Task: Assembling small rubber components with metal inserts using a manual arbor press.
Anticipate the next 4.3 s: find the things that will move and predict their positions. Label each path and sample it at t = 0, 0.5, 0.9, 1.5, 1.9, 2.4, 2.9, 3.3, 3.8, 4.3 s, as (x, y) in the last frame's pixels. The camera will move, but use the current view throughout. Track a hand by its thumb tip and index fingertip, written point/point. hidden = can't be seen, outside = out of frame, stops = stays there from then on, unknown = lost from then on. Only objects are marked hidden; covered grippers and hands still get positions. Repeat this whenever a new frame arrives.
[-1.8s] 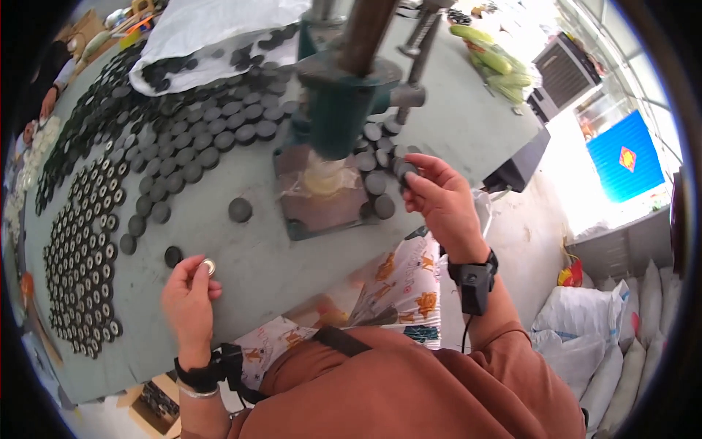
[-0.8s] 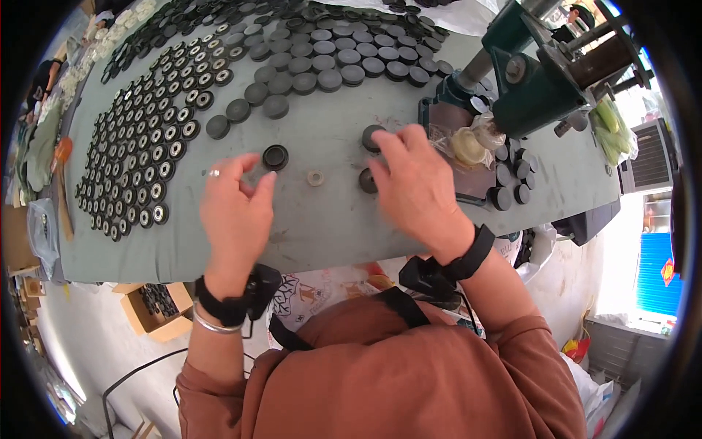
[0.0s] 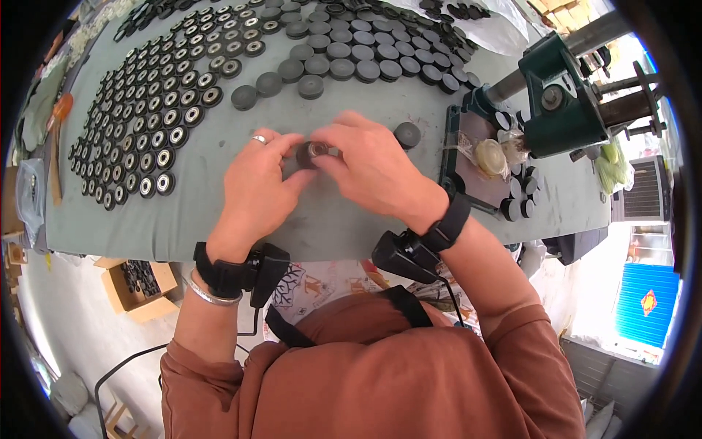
flat dark round cap: (401, 172) (401, 172) (401, 172) (385, 168) (377, 175) (326, 141) (317, 144) (316, 144) stops
dark capped rubber wheel: (407, 135) (407, 135) (407, 135) (407, 135) (407, 135) (407, 135) (407, 135) (407, 135) (397, 123) (417, 159)
left hand: (305, 175)/(300, 142) (302, 172)/(301, 144) (307, 174)/(305, 145) (312, 164)/(300, 133) (340, 206)/(347, 174) (288, 154)/(286, 147) (308, 142)/(303, 146) (310, 142)/(303, 147) (318, 160)/(299, 131) (406, 177)/(403, 132)
right hand: (324, 160)/(324, 148) (326, 173)/(320, 155) (334, 184)/(319, 153) (389, 187)/(396, 169) (378, 192)/(384, 175) (331, 139)/(323, 134) (323, 141)/(330, 145) (317, 143)/(331, 148) (387, 131)/(396, 123) (419, 137)/(412, 173)

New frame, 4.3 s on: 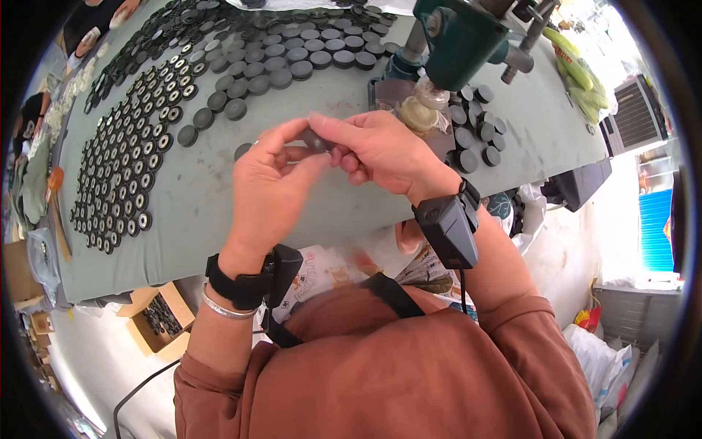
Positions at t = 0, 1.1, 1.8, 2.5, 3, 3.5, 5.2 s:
dark capped rubber wheel: (316, 139) (359, 149) (359, 154) (403, 110) (418, 116) (421, 111) (378, 108)
press lever with red knob: (537, 24) (537, 24) (537, 24) (537, 24) (537, 24) (537, 24) (514, 36)
left hand: (319, 160)/(308, 121) (326, 146)/(354, 146) (336, 148)/(361, 146) (396, 104)/(395, 102) (408, 111)/(402, 109) (411, 120)/(400, 108) (416, 124)/(403, 110)
right hand: (318, 121)/(333, 155) (378, 152)/(370, 147) (374, 171)/(370, 158) (577, 40)/(578, 41) (444, 100)/(432, 81) (455, 91)/(455, 75) unknown

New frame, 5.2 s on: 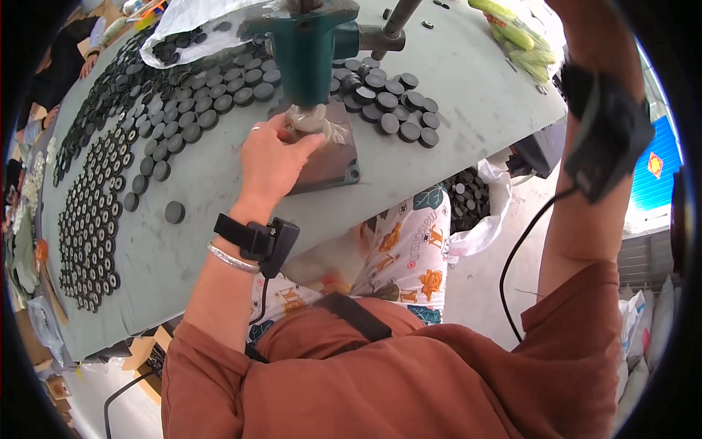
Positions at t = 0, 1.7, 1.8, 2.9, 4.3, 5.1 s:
press lever with red knob: (404, 13) hidden hidden (480, 135) (514, 28) (503, 26)
left hand: (346, 137)/(333, 124) (359, 140)/(319, 98) (360, 138)/(317, 95) (299, 145)/(265, 107) (258, 111)/(258, 87) (307, 77)/(332, 60)

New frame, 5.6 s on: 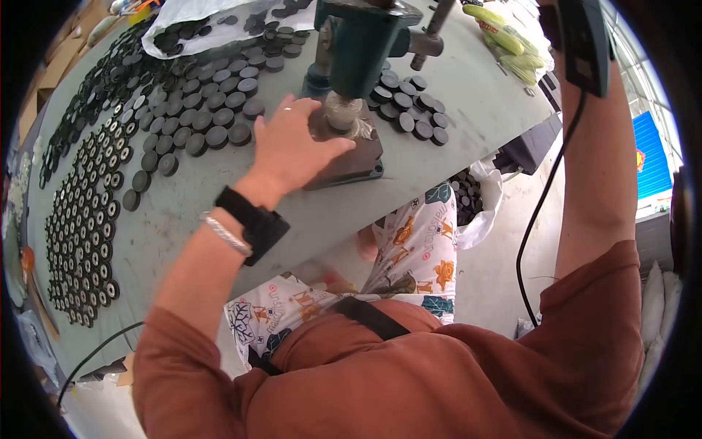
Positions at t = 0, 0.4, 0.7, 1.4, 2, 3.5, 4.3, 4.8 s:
flat dark round cap: (320, 124) (278, 133) (282, 181) (305, 218) (284, 304) hidden (267, 262) hidden
black hollow wheel shell: (320, 126) (277, 135) (278, 182) (304, 220) (283, 305) hidden (266, 264) hidden
press lever with red knob: (466, 18) (437, 9) stops
left hand: (341, 142)/(310, 105) (283, 139)/(270, 126) (243, 182)/(281, 167) (300, 238)/(292, 193) (294, 304)/(290, 287) (253, 244)/(263, 249) (243, 254)/(254, 246) (294, 263)/(299, 260)

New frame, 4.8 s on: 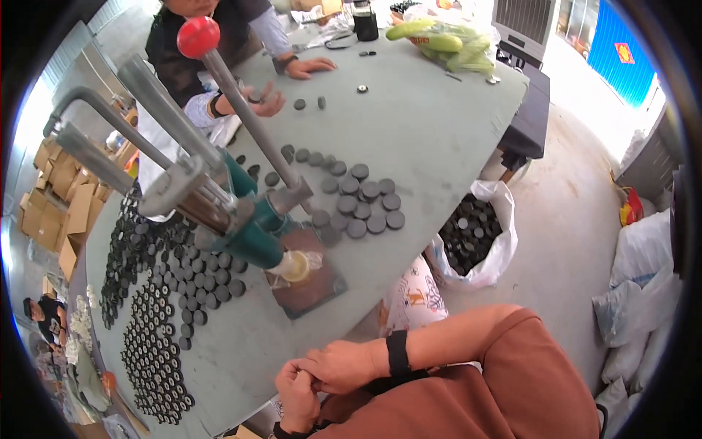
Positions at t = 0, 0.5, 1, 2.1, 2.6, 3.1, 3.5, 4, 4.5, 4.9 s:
flat dark round cap: hidden hidden hidden hidden (227, 344) (222, 346) (218, 347) (216, 335) (219, 337) (224, 328)
black hollow wheel shell: hidden hidden hidden hidden (228, 349) (226, 350) (224, 351) (222, 352) (221, 357) (206, 338)
left hand: (304, 365)/(307, 363) (289, 359)/(290, 358) (249, 361)/(260, 356) (232, 346)/(240, 335) (216, 350)/(232, 343) (217, 347)/(235, 343) (212, 352)/(227, 346) (206, 350)/(221, 334) (203, 357)/(218, 339) (206, 340)/(203, 328)
right hand: (316, 385)/(293, 363) (297, 370)/(280, 356) (267, 371)/(248, 356) (244, 354)/(241, 341) (237, 349)/(232, 341) (240, 359)/(228, 346) (229, 358)/(219, 347) (214, 323)/(220, 338) (217, 325)/(221, 339) (224, 317)/(227, 331)

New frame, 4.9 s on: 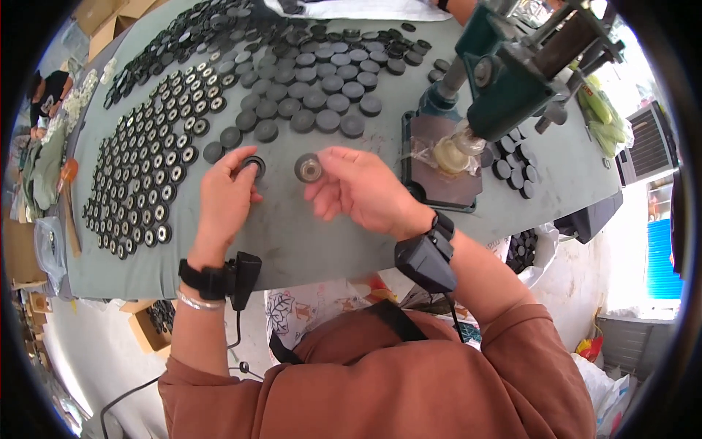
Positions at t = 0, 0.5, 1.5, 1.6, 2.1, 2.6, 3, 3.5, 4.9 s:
flat dark round cap: (308, 168) (308, 204) (314, 208) (322, 209) (325, 204) (345, 205) (347, 204) (336, 208) (320, 213)
small metal bearing: (310, 169) (312, 184) (314, 208) (322, 209) (324, 205) (344, 206) (347, 205) hidden (321, 214)
left hand: (251, 170)/(253, 153) (301, 201)/(303, 191) (306, 204)/(307, 202) (316, 206)/(316, 203) (319, 201)/(319, 198) (346, 203)/(342, 204) (349, 202)/(341, 196) (340, 209)/(334, 198) (324, 218)/(319, 207)
right hand: (322, 154)/(309, 173) (322, 182)/(317, 205) (445, 223)/(451, 210) (511, 195)/(535, 180) (481, 179)/(506, 145) (475, 154)/(483, 120) (464, 134)/(463, 117) (459, 146)/(457, 131) (485, 133)/(491, 129)

